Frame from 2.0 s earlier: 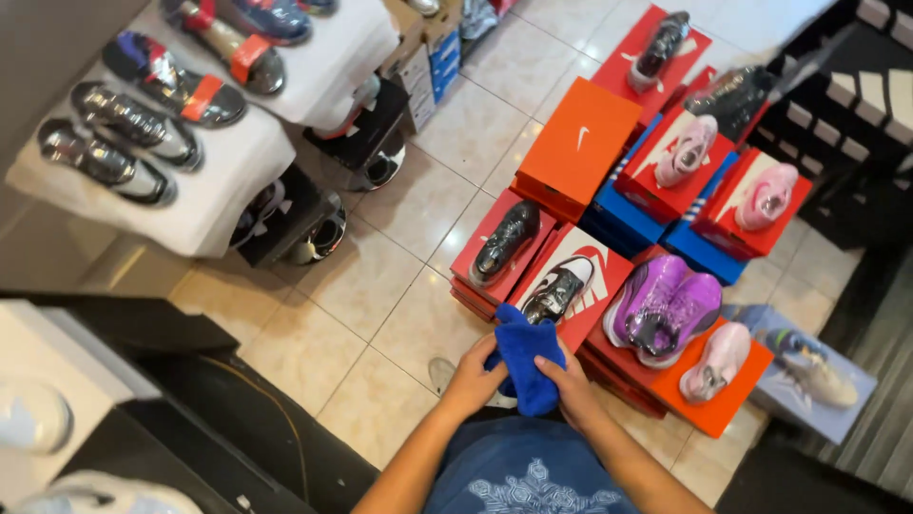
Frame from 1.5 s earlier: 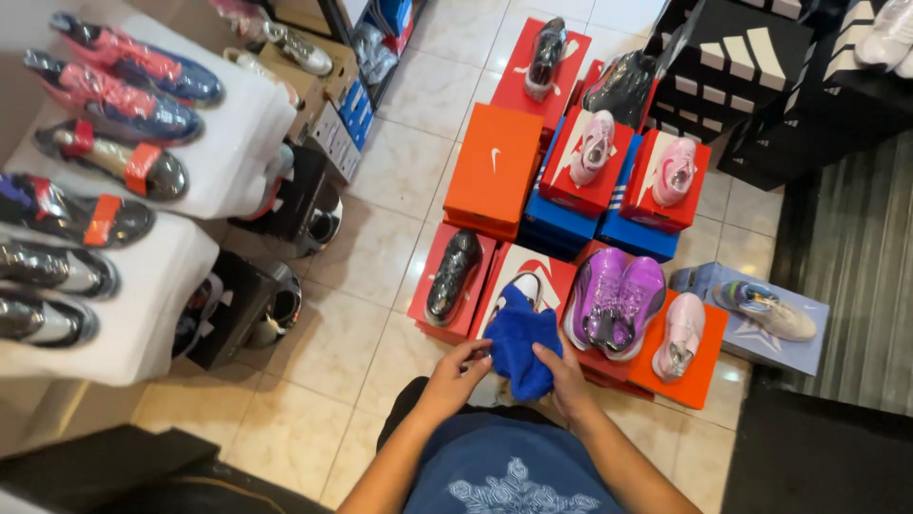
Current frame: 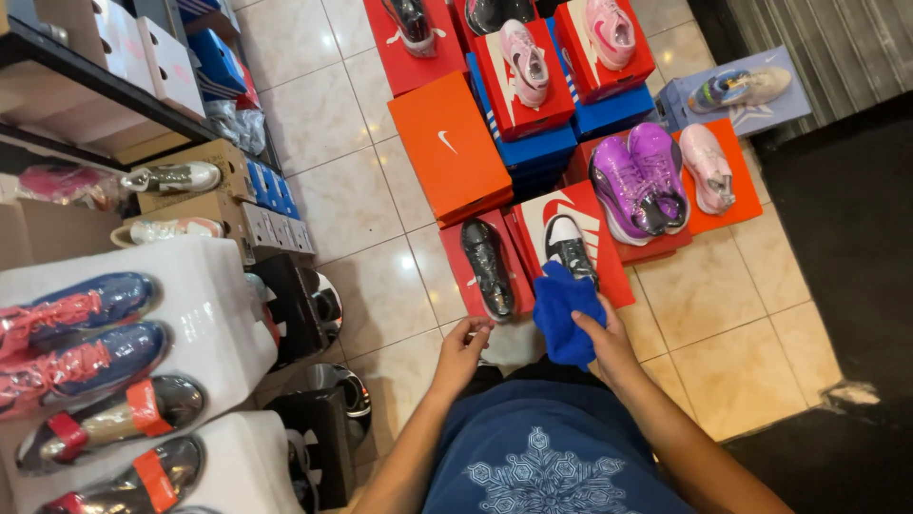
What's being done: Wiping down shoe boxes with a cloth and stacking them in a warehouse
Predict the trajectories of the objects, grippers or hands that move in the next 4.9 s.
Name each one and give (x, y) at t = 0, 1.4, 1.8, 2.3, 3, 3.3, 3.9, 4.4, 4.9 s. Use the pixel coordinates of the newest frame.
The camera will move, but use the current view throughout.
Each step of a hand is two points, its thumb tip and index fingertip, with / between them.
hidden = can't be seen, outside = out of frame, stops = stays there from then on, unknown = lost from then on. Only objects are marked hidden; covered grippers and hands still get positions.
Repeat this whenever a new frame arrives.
blue cleaning cloth: (566, 314) (444, 304) (453, 240) (456, 151) (469, 147) (453, 140) (462, 132) (444, 93) (445, 118)
left hand: (487, 329)/(490, 320) (386, 293)/(393, 290) (427, 237)/(439, 228) (380, 132)/(388, 132) (426, 102)/(421, 93) stops
right hand: (572, 311)/(583, 289) (449, 300)/(463, 272) (458, 241)/(477, 217) (431, 151)/(464, 126) (446, 152)/(465, 123) (427, 157)/(437, 128) (458, 113)/(479, 115) (441, 76)/(458, 75) (446, 107)/(472, 85)

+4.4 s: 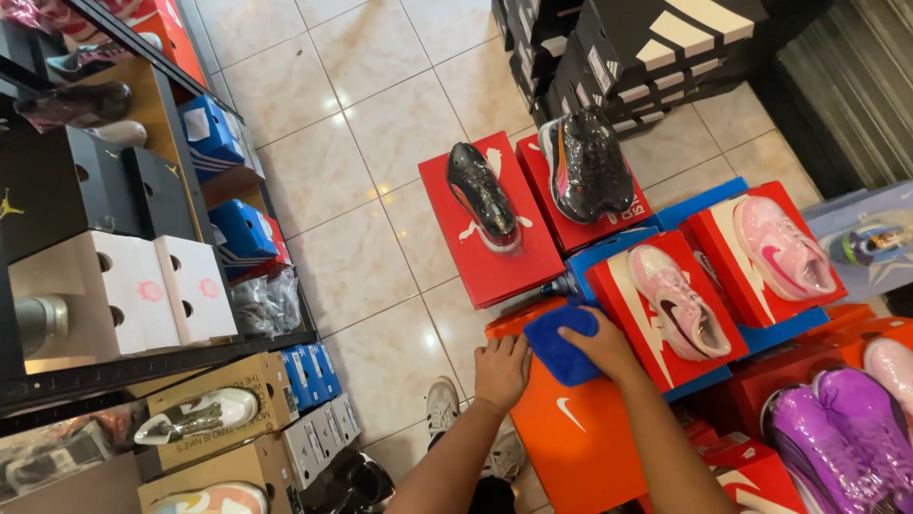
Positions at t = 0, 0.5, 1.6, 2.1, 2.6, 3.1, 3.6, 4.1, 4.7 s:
blue cleaning cloth: (562, 343) (569, 378) (548, 391) (536, 352) (575, 402) (596, 394) (622, 457) outside (517, 501)
left hand: (530, 349)/(526, 334) (531, 351)/(528, 329) (581, 433)/(587, 397) (546, 323)/(528, 312) (609, 424)/(608, 394) (528, 340)/(521, 335) (525, 339)/(518, 341) (526, 337)/(520, 339) (497, 475)/(497, 465)
right hand: (561, 329)/(573, 308) (567, 363)/(599, 330) (580, 444)/(616, 410) (556, 452)/(610, 408) (594, 469)/(626, 412) (551, 423)/(577, 378) (625, 434)/(642, 427) outside/(551, 510) (545, 512)/(543, 478)

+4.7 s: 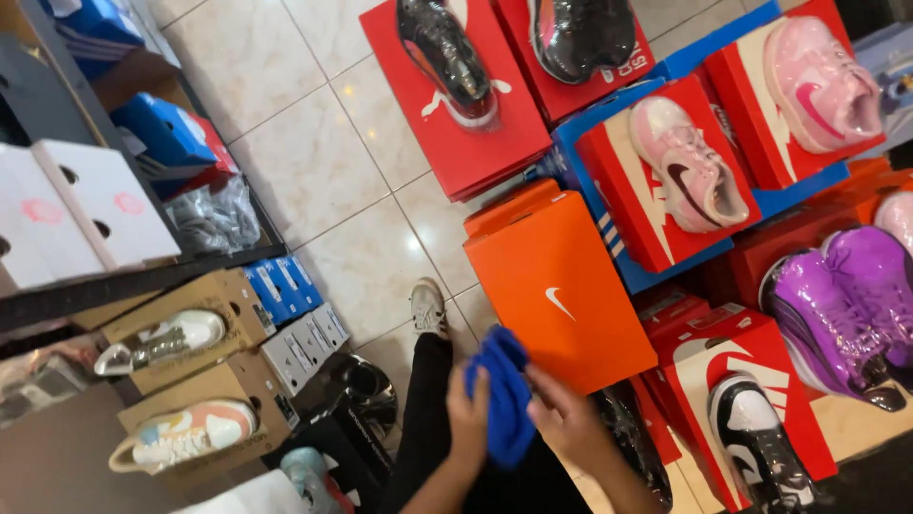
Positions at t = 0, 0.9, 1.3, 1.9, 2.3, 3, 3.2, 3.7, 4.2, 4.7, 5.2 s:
blue cleaning cloth: (502, 395) (529, 399) (669, 294) (666, 230) (609, 283) (734, 288) (687, 252) (711, 282) (704, 223) (572, 369) (476, 292)
orange Nike shoe box: (558, 300) (557, 299) (628, 304) (623, 277) (623, 283) (612, 277) (618, 277) (632, 266) (629, 271) (579, 322) (571, 288)
left hand: (480, 373)/(480, 362) (510, 366)/(523, 369) (676, 297)/(659, 245) (697, 253)/(697, 203) (623, 301)/(621, 258) (762, 350)/(782, 300) (690, 305)/(737, 254) (724, 322)/(758, 281) (733, 267)/(742, 210) (568, 360)/(567, 327) (510, 255)/(506, 210)
right hand: (532, 404)/(529, 371) (570, 341)/(627, 286) (801, 445)/(743, 350) (707, 397)/(742, 357) (706, 403)/(741, 361) (706, 398)/(732, 354) (708, 400)/(735, 358) (714, 392)/(742, 352) (710, 403)/(741, 364) (659, 405)/(642, 377) (590, 381)/(646, 373)

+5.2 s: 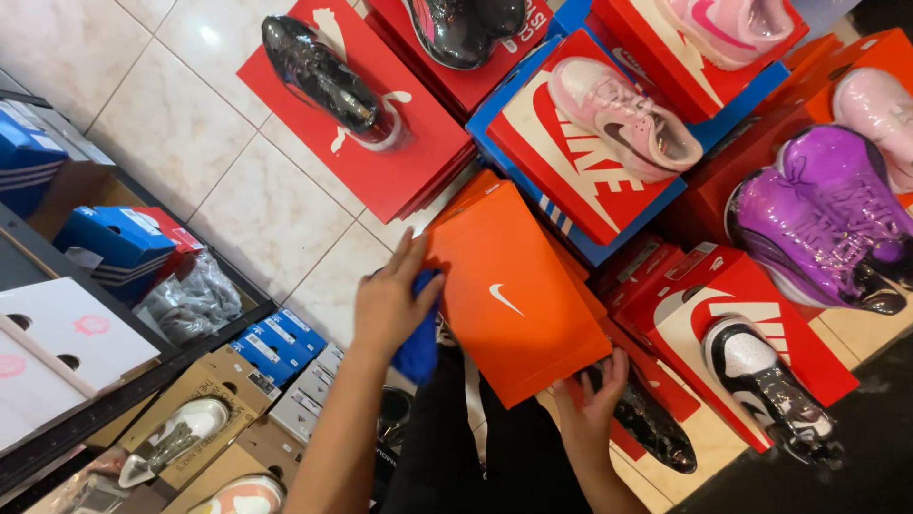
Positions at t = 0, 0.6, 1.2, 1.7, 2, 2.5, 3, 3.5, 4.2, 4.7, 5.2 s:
blue cleaning cloth: (417, 328) (395, 286) (430, 378) outside outside (563, 490) (564, 457) (551, 437) (553, 467) outside outside
orange Nike shoe box: (511, 296) (510, 303) (598, 503) outside outside outside (597, 499) (585, 475) (582, 485) stops
left hand: (440, 280)/(424, 235) (436, 269)/(430, 263) (527, 399)/(546, 361) outside outside (593, 508)/(575, 488) (586, 482)/(581, 449) (570, 456)/(576, 429) (580, 472)/(577, 463) outside outside
right hand: (560, 381)/(619, 352) (565, 348)/(564, 330) outside outside outside outside (565, 493)/(553, 484) (546, 463)/(532, 464) (566, 500)/(555, 483) outside outside

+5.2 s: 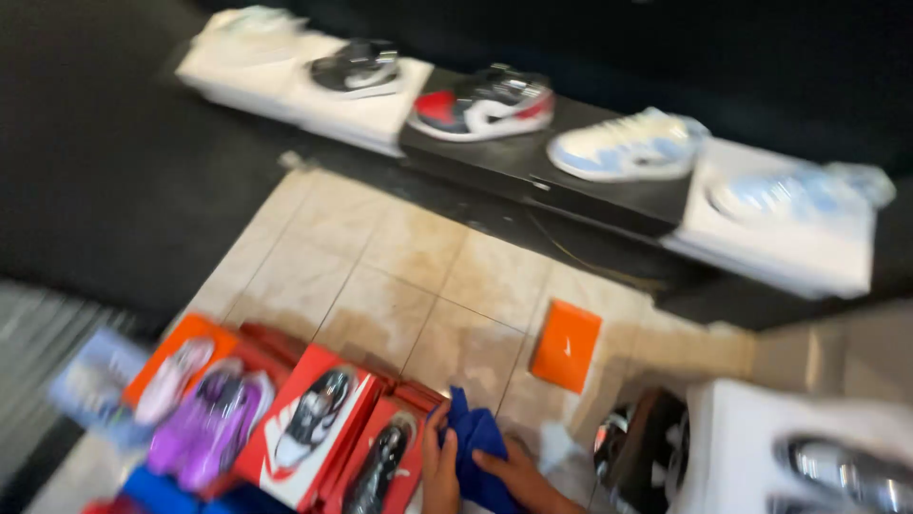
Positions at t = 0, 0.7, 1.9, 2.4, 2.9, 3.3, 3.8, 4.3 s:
blue cleaning cloth: (479, 450) outside outside outside outside outside outside outside
left hand: (449, 432)/(445, 405) outside outside outside outside outside outside outside
right hand: (475, 455)/(466, 440) outside outside outside outside outside outside outside

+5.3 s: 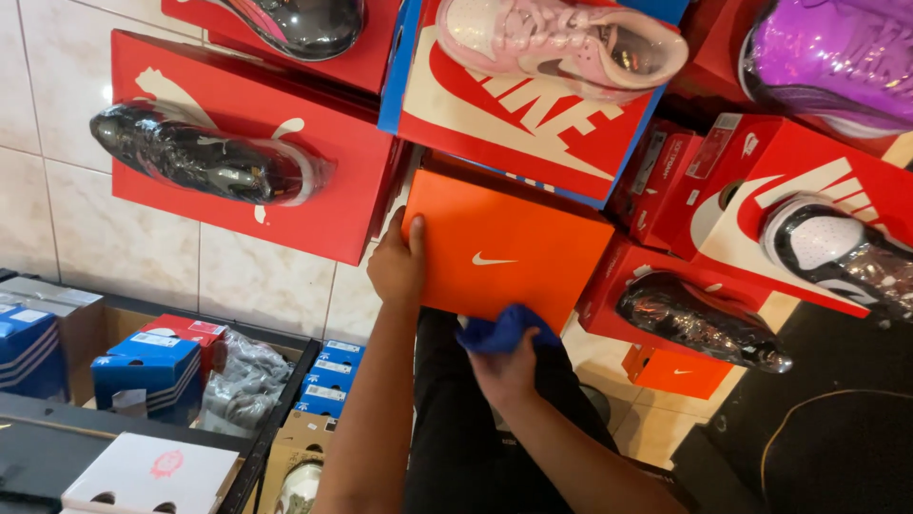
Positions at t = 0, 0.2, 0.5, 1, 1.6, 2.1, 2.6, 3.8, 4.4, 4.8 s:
blue cleaning cloth: (506, 333) (450, 293) (439, 309) (495, 257) (408, 184) (393, 216) (400, 224) (626, 178) (470, 306) (503, 226)
orange Nike shoe box: (499, 257) (504, 251) (504, 250) (499, 249) (499, 249) (503, 250) (511, 258) (543, 194) (538, 197) (542, 203)
left hand: (420, 217)/(402, 209) (420, 217)/(407, 206) (422, 215)/(411, 203) (389, 218)/(390, 202) (468, 215)/(438, 182) (399, 246)/(388, 231) (415, 244)/(404, 228) (687, 230)/(688, 203) (495, 305)/(485, 261) (515, 259)/(463, 219)
right hand: (541, 320)/(502, 307) (465, 284)/(427, 272) (443, 286)/(430, 289) (492, 325)/(519, 266) (514, 295)/(553, 250) (517, 296)/(556, 249) (570, 283)/(615, 248) (640, 258)/(662, 213) (631, 243)/(653, 214) (631, 244)/(646, 208)

